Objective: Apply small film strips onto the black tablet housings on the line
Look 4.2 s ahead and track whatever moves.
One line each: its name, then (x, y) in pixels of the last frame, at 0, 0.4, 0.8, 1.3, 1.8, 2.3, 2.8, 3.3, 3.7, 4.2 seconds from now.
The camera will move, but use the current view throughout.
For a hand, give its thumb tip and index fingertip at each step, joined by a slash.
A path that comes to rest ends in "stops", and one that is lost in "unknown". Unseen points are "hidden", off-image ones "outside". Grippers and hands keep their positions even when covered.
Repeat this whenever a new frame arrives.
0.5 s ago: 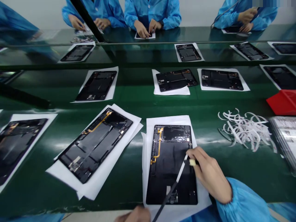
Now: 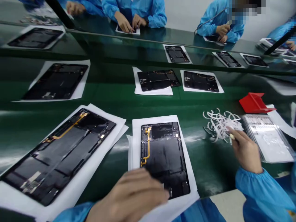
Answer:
black pry stick: (231, 139) (181, 150) (177, 141) (174, 137) (178, 140) (171, 135) (168, 136) (168, 137) (169, 135) (174, 129)
narrow black film strip: hidden (169, 161) (168, 156) (168, 155) (168, 157) (166, 153) stops
right hand: (236, 138)/(230, 127) (170, 154)/(167, 136) (167, 144)/(167, 143) (165, 138)/(165, 138) (163, 142)/(164, 143) (164, 137)/(165, 139) (165, 138)/(164, 139) (165, 138)/(163, 139) (166, 134)/(163, 132) (166, 130)/(167, 130)

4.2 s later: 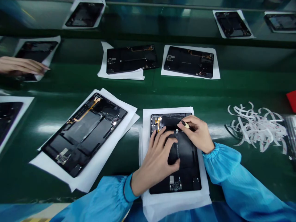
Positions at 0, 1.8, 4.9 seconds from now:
black tablet housing on white sheet: (131, 59) (110, 56) hidden
black tablet housing on white sheet: (189, 62) (189, 62) (71, 147)
left hand: (175, 158)/(177, 145) (109, 136)/(113, 133) (106, 190)/(111, 177)
right hand: (179, 126)/(180, 126) (137, 59)/(143, 58) (113, 116)/(117, 110)

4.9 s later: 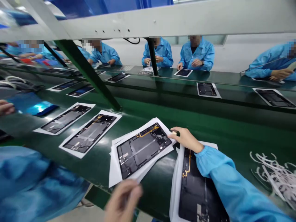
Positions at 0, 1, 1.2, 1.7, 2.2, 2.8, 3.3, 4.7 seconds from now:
black tablet housing on white sheet: (200, 188) (190, 126) (188, 112) (161, 104) stops
black pry stick: hidden (238, 179) (237, 182) (252, 177) (236, 173) (231, 172) (237, 172) (233, 174)
left hand: (156, 187)/(156, 181) (188, 120)/(184, 120) (189, 106)/(186, 105) (206, 164)/(209, 156) (206, 164)/(209, 162) (210, 169)/(210, 163) (210, 164)/(210, 166) (209, 164)/(210, 166)
right hand: (171, 136)/(172, 133) (233, 177)/(228, 172) (231, 177)/(226, 172) (243, 172)/(232, 173) (223, 168)/(221, 169) (220, 167)/(218, 169) (223, 167)/(222, 169) (221, 170)/(220, 170)

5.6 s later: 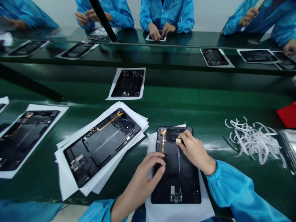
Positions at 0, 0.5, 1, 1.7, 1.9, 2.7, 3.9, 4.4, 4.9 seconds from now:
black pry stick: (179, 141) (181, 219) (191, 213) (188, 203) (190, 201) outside (188, 210) (204, 165) (262, 153)
narrow black film strip: hidden (182, 190) (190, 188) (190, 183) (188, 183) (175, 201) (190, 185) hidden hidden
white backing strip: hidden (180, 183) (187, 178) (187, 175) (186, 175) (178, 188) (186, 176) (188, 176) (256, 141)
left hand: (161, 165)/(164, 167) (183, 189)/(189, 186) (184, 190)/(194, 192) (179, 193)/(192, 185) (182, 185)/(191, 182) (169, 205)/(175, 207) (180, 199)/(190, 187) unknown
right hand: (178, 142)/(177, 140) (196, 213)/(182, 200) (207, 206)/(189, 184) (203, 193)/(190, 179) (204, 190)/(187, 176) (189, 207)/(179, 193) (206, 203)/(191, 185) (205, 165)/(196, 162) (265, 150)/(259, 139)

